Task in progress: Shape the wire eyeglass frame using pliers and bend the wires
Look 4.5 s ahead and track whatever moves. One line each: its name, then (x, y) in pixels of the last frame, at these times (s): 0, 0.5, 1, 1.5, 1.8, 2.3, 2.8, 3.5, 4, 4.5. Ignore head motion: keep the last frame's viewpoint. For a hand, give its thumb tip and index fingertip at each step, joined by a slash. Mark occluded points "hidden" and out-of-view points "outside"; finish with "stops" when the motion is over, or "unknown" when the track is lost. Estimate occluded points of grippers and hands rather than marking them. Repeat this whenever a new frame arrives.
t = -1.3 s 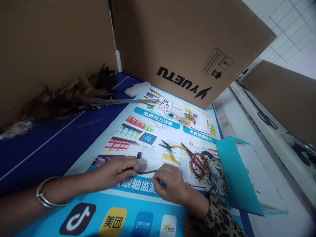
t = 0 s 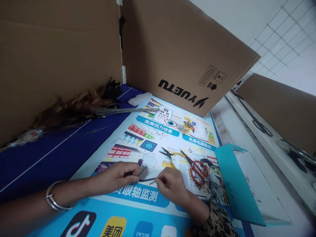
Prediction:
bunch of short dark wires: (142, 170) (142, 172) (140, 193) (138, 218) (138, 216) (133, 214) stops
left hand: (138, 178)/(131, 180) (138, 179)/(132, 182) (136, 193)/(138, 198) (130, 221)/(129, 220) (128, 222)/(130, 219) (139, 194)/(140, 198) (145, 180)/(139, 183) (143, 176)/(139, 183) (138, 177)/(147, 177) (141, 177)/(149, 175)
right hand: (157, 179)/(158, 185) (152, 185)/(153, 190) (160, 170)/(161, 176) (160, 169)/(162, 176) (160, 169)/(161, 175) (157, 171)/(158, 177) (154, 173)/(155, 177) (161, 170)/(161, 174) (166, 164)/(166, 169) (165, 166)/(165, 170)

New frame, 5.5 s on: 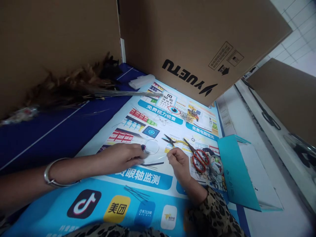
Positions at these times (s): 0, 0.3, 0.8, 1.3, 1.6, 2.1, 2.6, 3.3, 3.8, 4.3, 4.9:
left hand: (141, 161)/(145, 160) (141, 157)/(142, 160) (142, 158)/(142, 160) (138, 165)/(139, 168) (124, 198)/(134, 201) (126, 202)/(137, 205) (127, 201)/(136, 204) (132, 193)/(142, 191) (144, 168)/(148, 166) (146, 160)/(149, 164) (146, 154)/(146, 159)
right hand: (169, 153)/(168, 158) (169, 155)/(168, 159) (168, 157)/(169, 161) (168, 158)/(170, 162) (168, 157)/(170, 162) (167, 157)/(169, 161) (167, 157)/(169, 162) (168, 155)/(168, 161) (166, 152)/(167, 159) (166, 154)/(166, 160) (161, 159)/(157, 157)

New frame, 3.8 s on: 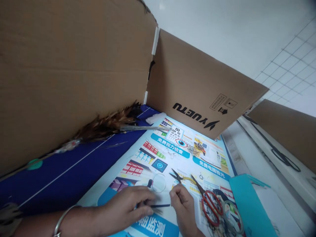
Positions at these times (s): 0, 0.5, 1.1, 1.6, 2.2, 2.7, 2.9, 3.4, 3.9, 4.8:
left hand: (149, 209)/(154, 207) (152, 199)/(155, 204) (152, 192)/(151, 198) (159, 183)/(156, 188) (156, 179)/(157, 185) (160, 180)/(162, 184) (164, 183)/(161, 185) (168, 185)/(162, 186) (168, 185)/(162, 187) (140, 151)/(139, 151)
right hand: (173, 191)/(173, 200) (173, 193)/(172, 201) (168, 198)/(163, 196) (167, 187)/(165, 191) (168, 185)/(166, 189) (166, 185)/(166, 186) (166, 186)/(167, 186) (168, 185)/(168, 187) (167, 185)/(168, 186) (175, 196)/(173, 199)

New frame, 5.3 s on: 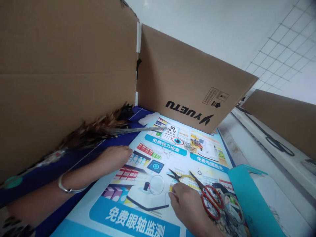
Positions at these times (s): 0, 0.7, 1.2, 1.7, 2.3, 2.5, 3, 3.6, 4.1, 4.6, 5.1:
thin wire piece: hidden (152, 177) (161, 193) (161, 193) (162, 193) (162, 193) (163, 190) (158, 200) (157, 196) hidden hidden
left hand: (127, 155)/(127, 159) (147, 181)/(143, 184) (155, 198)/(150, 203) (145, 205)/(150, 212) (143, 201)/(152, 204) (148, 196)/(149, 199) (157, 198)/(155, 197) (151, 199)/(150, 204) (153, 198)/(150, 203) (155, 202)/(158, 197) (157, 202)/(158, 199)
right hand: (174, 193)/(174, 197) (160, 202)/(160, 191) (172, 199)/(170, 206) (169, 201)/(166, 207) (170, 196)/(169, 200) (170, 196)/(169, 200) (161, 198)/(159, 202) (158, 200)/(156, 204) (157, 199)/(156, 200) (155, 200)/(154, 203) (155, 199)/(154, 200)

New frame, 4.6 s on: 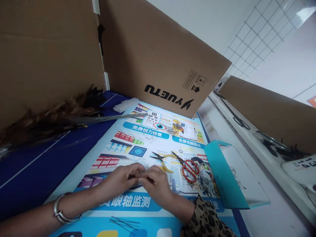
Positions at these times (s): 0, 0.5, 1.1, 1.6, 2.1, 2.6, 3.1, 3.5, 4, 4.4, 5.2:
left hand: (140, 179)/(143, 175) (142, 179)/(142, 177) (143, 179)/(140, 179) (143, 180)/(141, 180) (142, 181)/(139, 181) (143, 181)/(139, 182) (142, 181)/(137, 185) (142, 182)/(137, 185) (144, 186)/(143, 189) (145, 186)/(146, 188) (140, 177)/(140, 181)
right hand: (140, 178)/(139, 180) (139, 177)/(138, 178) (137, 179)/(138, 180) (145, 174)/(143, 175) (147, 173)/(144, 174) (161, 165)/(156, 166) (169, 155)/(167, 153) (158, 153)/(157, 154) (150, 149)/(151, 151) (116, 144)/(121, 145) (128, 144)/(128, 147)

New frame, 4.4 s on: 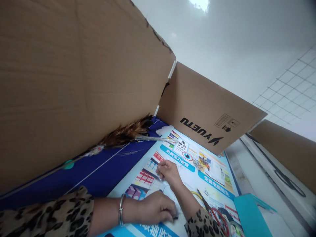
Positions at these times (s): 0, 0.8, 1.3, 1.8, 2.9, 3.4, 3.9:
thin wire piece: hidden (176, 200) (173, 200) (173, 204) stops
left hand: (175, 221)/(174, 224) (173, 208)/(171, 213) (171, 205)/(166, 208) (172, 210)/(165, 214) (170, 215)/(165, 219) unknown
right hand: (158, 165)/(159, 167) (166, 168)/(165, 171) (172, 204)/(171, 197) (174, 203)/(174, 207) (196, 207)/(194, 204) (227, 224)/(224, 224) (220, 216)/(225, 222)

